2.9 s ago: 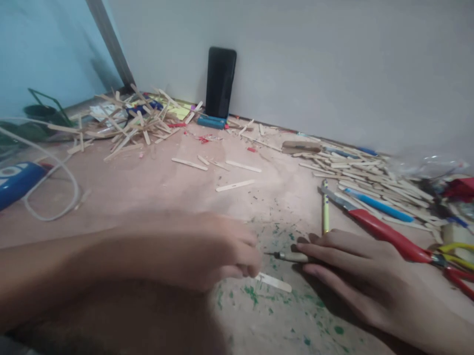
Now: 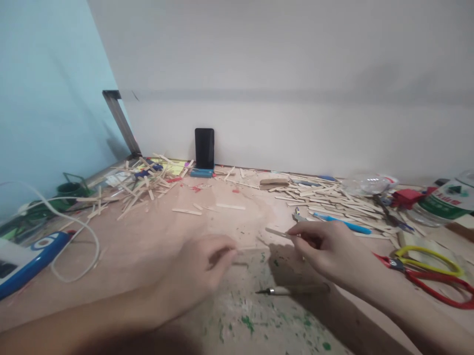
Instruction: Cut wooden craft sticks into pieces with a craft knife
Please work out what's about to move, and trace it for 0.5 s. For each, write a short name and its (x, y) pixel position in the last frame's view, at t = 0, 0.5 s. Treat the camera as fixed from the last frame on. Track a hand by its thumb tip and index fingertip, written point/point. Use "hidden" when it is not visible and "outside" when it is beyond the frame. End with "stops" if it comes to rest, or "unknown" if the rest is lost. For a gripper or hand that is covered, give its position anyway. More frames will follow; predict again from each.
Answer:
wooden craft stick with pencil marks: (236, 263) (266, 319)
left hand: (235, 252)/(233, 269) (246, 317)/(248, 322)
right hand: (273, 244)/(283, 244) (294, 284)/(297, 302)

